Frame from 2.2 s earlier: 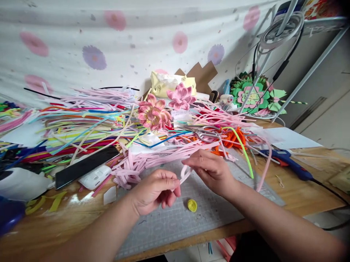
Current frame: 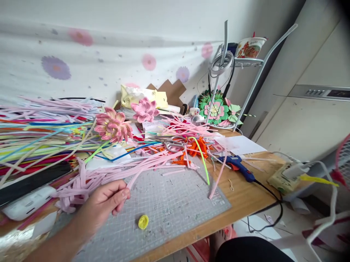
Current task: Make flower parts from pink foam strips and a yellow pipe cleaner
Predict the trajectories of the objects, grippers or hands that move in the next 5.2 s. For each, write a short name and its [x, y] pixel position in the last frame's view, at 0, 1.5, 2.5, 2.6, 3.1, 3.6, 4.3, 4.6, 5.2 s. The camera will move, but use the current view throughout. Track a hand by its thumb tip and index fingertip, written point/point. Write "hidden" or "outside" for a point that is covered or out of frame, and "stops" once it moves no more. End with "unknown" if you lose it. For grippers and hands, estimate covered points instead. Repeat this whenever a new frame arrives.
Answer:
short folded pink pipe cleaner: [132, 182] [137, 193] [133, 200] [135, 198] [134, 200] [134, 200] [134, 200] hidden hidden
long pink pipe cleaner: hidden hidden hidden hidden hidden [141, 173] [149, 163] [133, 198] [132, 193]
left hand: [129, 188]/[123, 201] [125, 198]/[124, 203] [126, 202]/[122, 210] [126, 203]/[127, 204] [123, 194]/[128, 195] [128, 182]/[133, 176] [125, 170]/[125, 177] [133, 188]/[130, 197] [131, 209]/[127, 217]

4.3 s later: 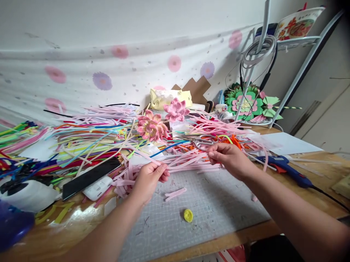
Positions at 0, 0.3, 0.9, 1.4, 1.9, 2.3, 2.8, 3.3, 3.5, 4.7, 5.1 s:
short folded pink pipe cleaner: [176, 194] hidden hidden hidden hidden hidden [174, 196] [173, 176] [173, 175] [158, 174] [133, 176]
long pink pipe cleaner: [189, 161] [182, 191] [182, 187] [179, 181] [183, 170] [183, 171] [155, 157] [149, 157] [150, 157] [127, 149] [105, 145]
left hand: [168, 166]/[167, 172] [178, 183]/[175, 191] [180, 202]/[178, 209] [180, 176]/[186, 185] [183, 181]/[178, 203] [185, 190]/[187, 197] [169, 170]/[167, 172] [167, 168]/[164, 172] [168, 169]/[165, 173] [147, 159]/[144, 161] [127, 152]/[123, 155]
right hand: [208, 154]/[210, 156] [192, 151]/[195, 154] [182, 150]/[186, 151] [182, 147]/[186, 148] [185, 147]/[192, 148] [184, 152]/[188, 152] [181, 194]/[180, 194] [182, 177]/[182, 178] [181, 176]/[182, 177] [166, 182]/[168, 183] [129, 188]/[129, 187]

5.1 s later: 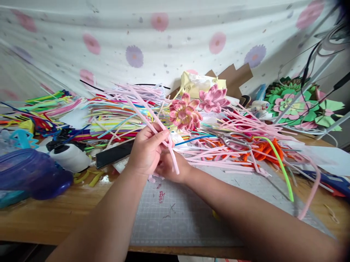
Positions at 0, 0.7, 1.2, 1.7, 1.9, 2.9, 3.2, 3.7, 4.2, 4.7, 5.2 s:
short folded pink pipe cleaner: [174, 159] [207, 195] [199, 190] [192, 180] [193, 186] [191, 185] [190, 185] [192, 187] [191, 186] stops
long pink pipe cleaner: [150, 119] [193, 145] [196, 143] [194, 135] [196, 140] [195, 139] stops
short folded pink pipe cleaner: hidden [226, 173] [213, 173] [200, 172] [202, 179] [199, 178] stops
thin white strip: hidden hidden hidden hidden hidden hidden hidden hidden [289, 184] [270, 208] [270, 208]
left hand: [170, 132]/[166, 135] [210, 162]/[206, 165] [211, 168]/[205, 161] [212, 160]/[204, 164] [212, 165]/[205, 171] [209, 164]/[204, 170] [209, 164]/[203, 169] [212, 165]/[206, 169] [211, 166]/[205, 169] [210, 166]/[204, 169] [209, 164]/[202, 169]
right hand: [157, 168]/[157, 168] [225, 174]/[229, 173] [207, 177]/[208, 172] [287, 155]/[280, 153] [298, 152]/[302, 154] [296, 154]/[290, 146] [295, 173]/[301, 179] [313, 178]/[310, 180] [312, 198]/[314, 200] outside outside

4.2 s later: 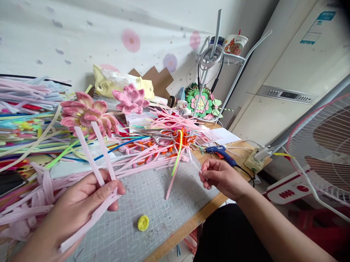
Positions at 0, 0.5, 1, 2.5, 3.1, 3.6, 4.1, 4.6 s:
short folded pink pipe cleaner: [85, 228] [85, 228] [85, 226] [99, 213] [102, 218] [101, 229] [102, 233] [106, 233]
long pink pipe cleaner: [97, 154] [99, 155] [97, 153] [58, 162] [64, 164] [67, 165] [79, 168] [81, 166]
short folded pink pipe cleaner: [106, 205] [106, 205] [105, 204] [113, 202] [115, 199] [113, 188] [116, 196] [117, 198]
thin white strip: [197, 167] [190, 192] stops
left hand: [119, 184]/[118, 188] [120, 183]/[118, 188] [118, 182]/[117, 188] [99, 174]/[106, 169] [106, 181]/[109, 176] [107, 180]/[109, 185] [110, 181]/[107, 188] [109, 180]/[107, 190]
right hand: [201, 175]/[204, 175] [235, 159]/[231, 156] [234, 165]/[232, 162] [101, 211]/[121, 213] [106, 200]/[122, 207] [108, 197]/[119, 178] [127, 192]/[123, 195] [128, 199]/[126, 206]

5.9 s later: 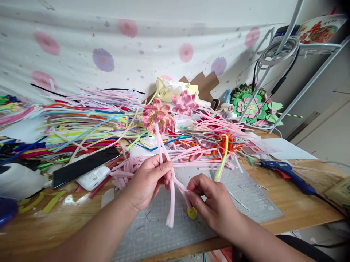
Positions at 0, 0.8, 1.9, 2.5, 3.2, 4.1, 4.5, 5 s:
short folded pink pipe cleaner: [172, 206] [183, 197] [172, 197] [177, 203] [174, 201] [174, 206] [186, 200] [177, 196]
long pink pipe cleaner: [162, 148] [161, 148] [185, 142] [206, 142] [225, 160] [226, 178] [213, 163] [226, 178]
short folded pink pipe cleaner: [183, 191] [188, 197] [180, 195] [181, 204] [179, 200] [179, 205] [192, 198] [188, 193]
left hand: [175, 162]/[170, 171] [178, 165]/[179, 167] [184, 170]/[184, 173] [188, 181]/[187, 190] [183, 175]/[183, 183] [192, 183]/[187, 189] [190, 178]/[190, 184] [185, 174]/[187, 176]
right hand: [189, 193]/[190, 197] [177, 175]/[177, 188] [182, 167]/[181, 169] [189, 168]/[189, 171] [190, 175]/[189, 178] [194, 182]/[191, 186] [189, 173]/[186, 176] [188, 170]/[185, 173]

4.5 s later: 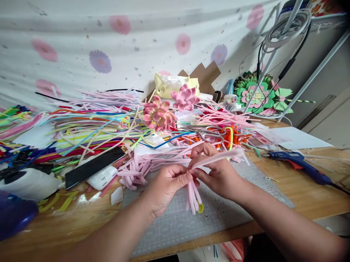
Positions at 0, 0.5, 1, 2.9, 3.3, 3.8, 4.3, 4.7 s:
short folded pink pipe cleaner: [191, 196] [182, 193] hidden [160, 167] [172, 177] [179, 189] [174, 189] [181, 201]
long pink pipe cleaner: [217, 159] [231, 174] [173, 141] [178, 133] [174, 143] [191, 146] [180, 142] [182, 143]
short folded pink pipe cleaner: [197, 194] [192, 190] hidden [169, 161] [179, 173] [181, 183] [185, 187] [192, 196]
short folded pink pipe cleaner: hidden hidden hidden [197, 152] [196, 154] [184, 163] [188, 158] [196, 167]
left hand: [194, 175]/[195, 181] [189, 172]/[191, 173] [145, 145]/[143, 152] [166, 152]/[164, 154] [173, 157]/[171, 161] [176, 169]/[177, 174] [182, 166]/[182, 167] [188, 172]/[189, 173]
right hand: [193, 170]/[190, 173] [192, 168]/[189, 171] [162, 160]/[162, 156] [203, 153]/[207, 153] [194, 160]/[199, 160] [189, 167]/[189, 164] [191, 161]/[194, 155] [186, 168]/[182, 167]

